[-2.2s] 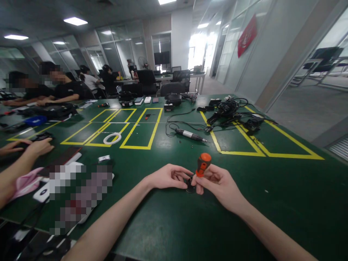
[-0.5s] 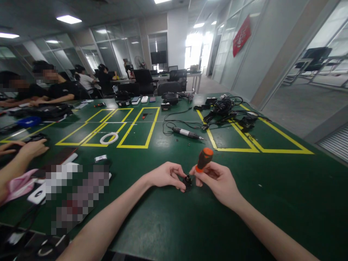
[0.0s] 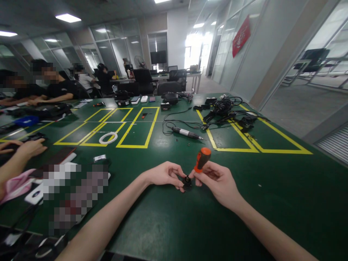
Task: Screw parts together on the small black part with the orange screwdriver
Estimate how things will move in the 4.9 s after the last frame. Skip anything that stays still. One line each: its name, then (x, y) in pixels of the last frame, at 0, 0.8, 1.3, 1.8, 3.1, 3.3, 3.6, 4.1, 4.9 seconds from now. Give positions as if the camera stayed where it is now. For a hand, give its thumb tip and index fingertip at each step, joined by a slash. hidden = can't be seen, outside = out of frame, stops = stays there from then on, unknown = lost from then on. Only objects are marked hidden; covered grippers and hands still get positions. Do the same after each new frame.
orange and black screwdriver: (200, 166) (204, 165) (204, 166) (202, 165) (200, 170) (200, 163) (203, 170) (207, 168) (201, 166)
left hand: (185, 188)/(186, 180) (186, 193)/(190, 176) (186, 195)/(191, 175) (187, 194)/(192, 178) (189, 194)/(189, 182) (189, 195)/(189, 183) (189, 194)/(187, 181) (186, 190)/(191, 171) (188, 188)/(188, 179)

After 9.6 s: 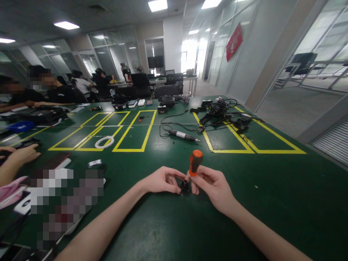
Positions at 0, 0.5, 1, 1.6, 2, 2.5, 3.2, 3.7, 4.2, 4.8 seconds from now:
orange and black screwdriver: (194, 168) (195, 170) (198, 169) (195, 172) (198, 171) (200, 167) (198, 170) (202, 163) stops
right hand: (190, 175)/(189, 182) (189, 177)/(190, 180) (188, 177)/(192, 180) (187, 180)/(191, 182) (188, 179)/(193, 179) (189, 175)/(193, 175) (188, 176)/(191, 175) (193, 171)/(194, 172) (192, 170)/(192, 170) (194, 168)/(194, 169)

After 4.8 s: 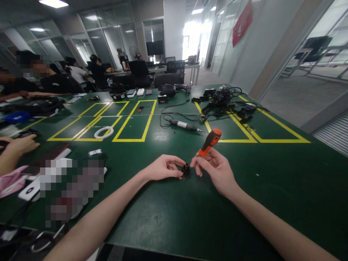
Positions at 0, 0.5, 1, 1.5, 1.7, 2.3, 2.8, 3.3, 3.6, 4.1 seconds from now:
right hand: (196, 157)/(196, 158) (196, 157)/(194, 159) (197, 158)/(191, 158) (197, 158)/(191, 160) (194, 159)/(196, 162) (194, 160)/(198, 166) (193, 160)/(196, 165) (194, 160)/(194, 160) (194, 159)/(196, 165) (192, 161)/(196, 165)

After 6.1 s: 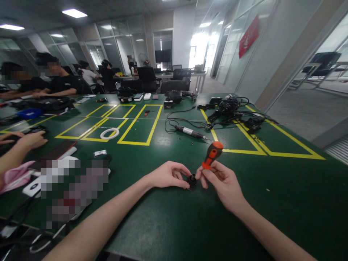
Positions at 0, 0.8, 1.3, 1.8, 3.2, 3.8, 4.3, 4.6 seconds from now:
orange and black screwdriver: (209, 161) (215, 164) (212, 159) (210, 158) (208, 159) (211, 161) (216, 159) (213, 164)

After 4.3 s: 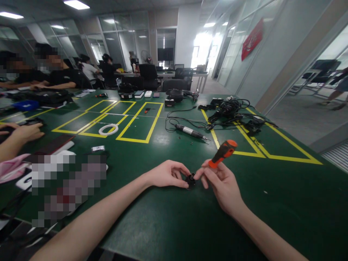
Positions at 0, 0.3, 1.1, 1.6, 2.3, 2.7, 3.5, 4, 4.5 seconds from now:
orange and black screwdriver: (216, 159) (212, 164) (209, 160) (210, 160) (208, 158) (209, 160) (209, 162) (212, 161) (214, 163)
right hand: (204, 167)/(201, 169) (199, 170)/(203, 176) (204, 167)/(198, 172) (203, 167)/(201, 173) (203, 168)/(200, 170) (202, 168)/(200, 174) (200, 169)/(200, 171) stops

